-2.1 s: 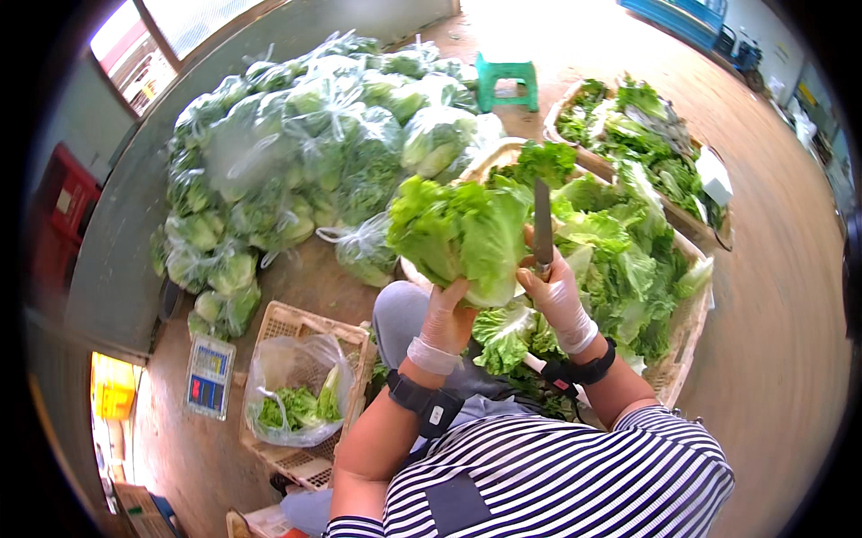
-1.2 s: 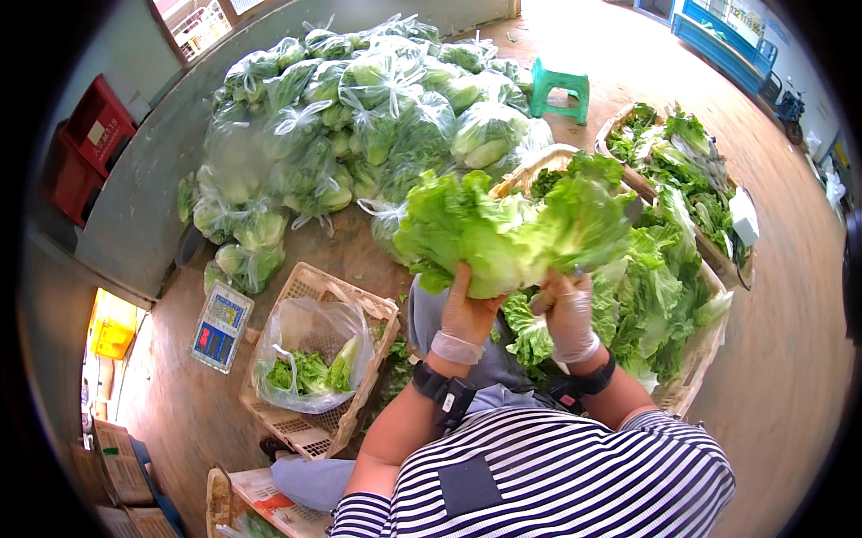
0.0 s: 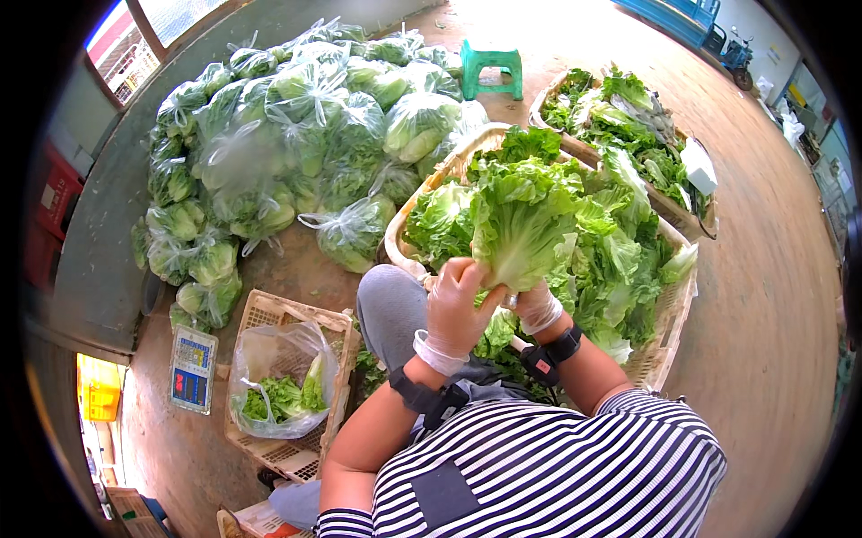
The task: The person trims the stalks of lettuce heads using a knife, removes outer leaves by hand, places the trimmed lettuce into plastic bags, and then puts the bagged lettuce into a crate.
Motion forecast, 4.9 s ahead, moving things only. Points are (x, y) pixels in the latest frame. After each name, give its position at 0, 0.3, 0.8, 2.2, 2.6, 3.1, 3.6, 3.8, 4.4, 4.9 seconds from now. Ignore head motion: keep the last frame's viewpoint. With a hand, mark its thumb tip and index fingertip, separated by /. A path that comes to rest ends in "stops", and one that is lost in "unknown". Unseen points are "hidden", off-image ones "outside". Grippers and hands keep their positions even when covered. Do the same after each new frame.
knife with wooden handle: (515, 291) (521, 286) (531, 278) (360, 294) (349, 311) (283, 345) (359, 296) (454, 194) (498, 269) (562, 249)
leafy green lettuce head: (523, 226) (520, 225) (473, 336) (252, 413) (268, 403) stops
leafy green lettuce head: (314, 385) (314, 385) (314, 385) (314, 385) (314, 385) (278, 382) (302, 308) (371, 255) (487, 349) (481, 348)
broad pale lettuce leaf: hidden hidden (548, 209) hidden hidden hidden hidden hidden (498, 228) (498, 228)
left hand: (497, 290)/(484, 266) (494, 291)/(478, 274) (470, 328)/(460, 297) (301, 404)/(306, 410) (311, 402)/(314, 422) (266, 396)/(285, 394) (291, 341)/(330, 319) (331, 324)/(376, 314) (497, 321)/(494, 295) (483, 319)/(475, 293)
right hand: (518, 254)/(491, 257) (498, 265)/(485, 259) (553, 231)/(516, 219) (359, 306)/(360, 292) (355, 327)/(353, 315) (288, 369)/(293, 368) (340, 335)/(339, 311) (419, 248)/(438, 245) (518, 303)/(527, 286) (558, 260)/(563, 255)

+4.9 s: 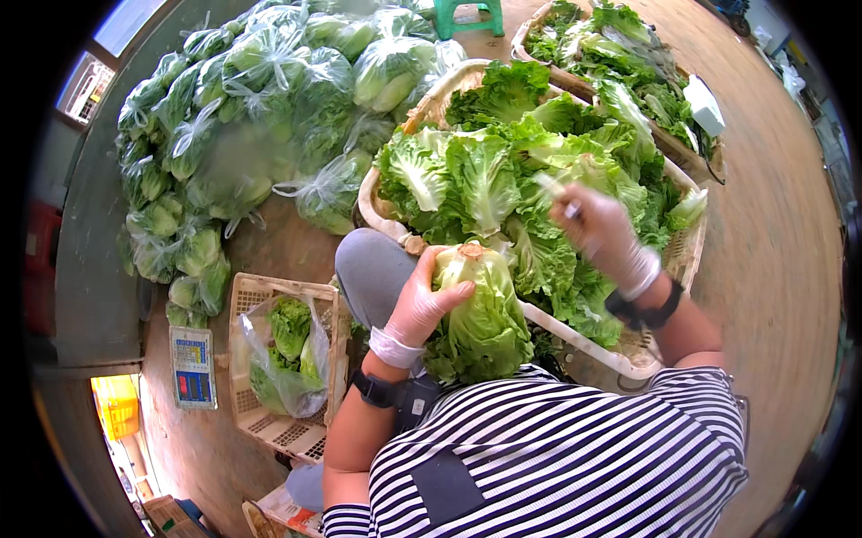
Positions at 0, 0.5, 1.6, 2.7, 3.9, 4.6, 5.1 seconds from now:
knife with wooden handle: (562, 198) (486, 265) (513, 191) (447, 194) hidden hidden hidden
leafy green lettuce head: (477, 312) (485, 313) (361, 210) (375, 214) (392, 260) (306, 300) (327, 269)
left hand: (474, 285)/(464, 253) (490, 282)/(466, 260) (386, 261)/(399, 219) (392, 262)/(332, 225) (374, 302)/(376, 282) (340, 346)/(320, 313) (285, 332)/(245, 339)
right hand: (558, 210)/(564, 205) (514, 268)/(515, 254) (474, 225)/(474, 209) (432, 240)/(433, 202) (461, 187)/(459, 167) (475, 184)/(480, 149) (354, 276)/(343, 262)

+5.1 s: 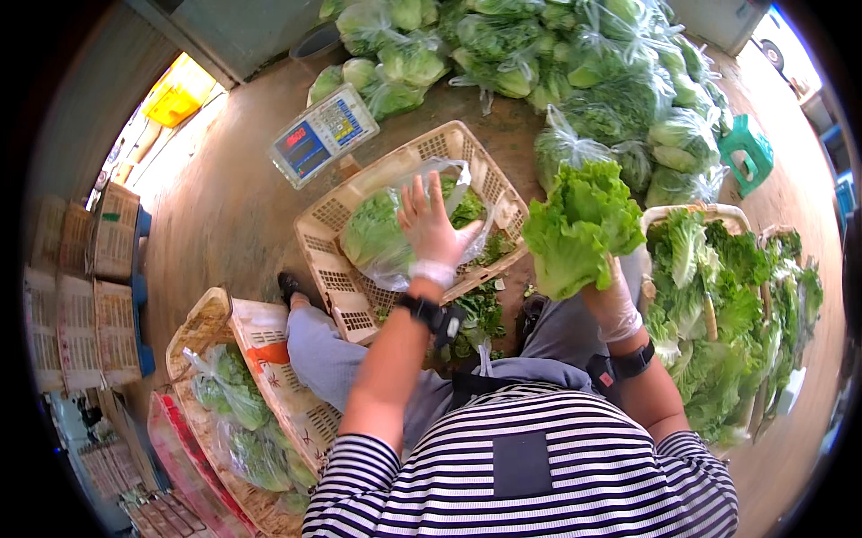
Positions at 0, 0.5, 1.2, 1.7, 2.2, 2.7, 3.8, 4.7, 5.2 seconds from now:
knife with wooden handle: hidden hidden hidden hidden hidden hidden (738, 328) (693, 347) (701, 322)
leafy green lettuce head: (582, 229) (383, 247) (394, 264) stops
large green lettuce head: (462, 206) (462, 206) (423, 233) (402, 248) (413, 227) (499, 243) (627, 299) (642, 331) (640, 334)
clear plastic bag: (407, 226) (396, 233) (375, 249) (374, 255) (386, 245) (388, 243) (419, 225) stops
left hand: (472, 218)/(433, 181) (317, 249)/(320, 240) (295, 262)/(301, 237) (295, 256)/(299, 236) (305, 249)/(305, 228) (303, 234)/(300, 228) (669, 311)/(678, 261) (668, 345)/(682, 296) (662, 350)/(683, 300)
right hand: (594, 257)/(583, 233) (401, 268)/(407, 220) (357, 258)/(349, 250) (404, 252)/(371, 232) (371, 231)/(349, 218) (498, 251)/(497, 244) (727, 349)/(721, 342) (685, 375)/(688, 372) (692, 335)/(679, 341)

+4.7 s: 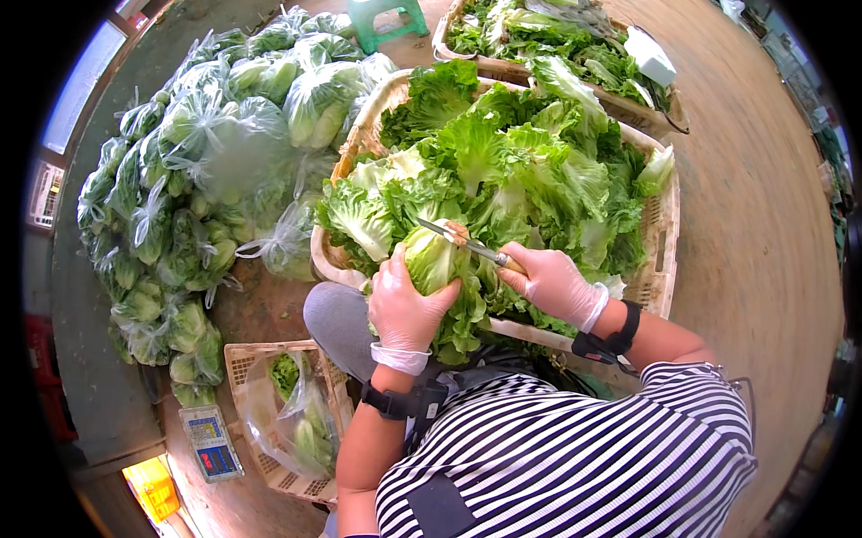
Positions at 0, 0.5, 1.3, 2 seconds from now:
knife with wooden handle: (474, 246) (466, 206) (450, 216) (424, 223)
large green lettuce head: (442, 285) (440, 297) (439, 292) (336, 357)
left hand: (452, 283)/(402, 246) (448, 300)/(397, 258) (435, 294)/(388, 259) (265, 357)/(297, 301)
right hand: (502, 274)/(505, 261) (471, 228)/(475, 243) (460, 251)/(461, 245) (422, 270)/(418, 277)

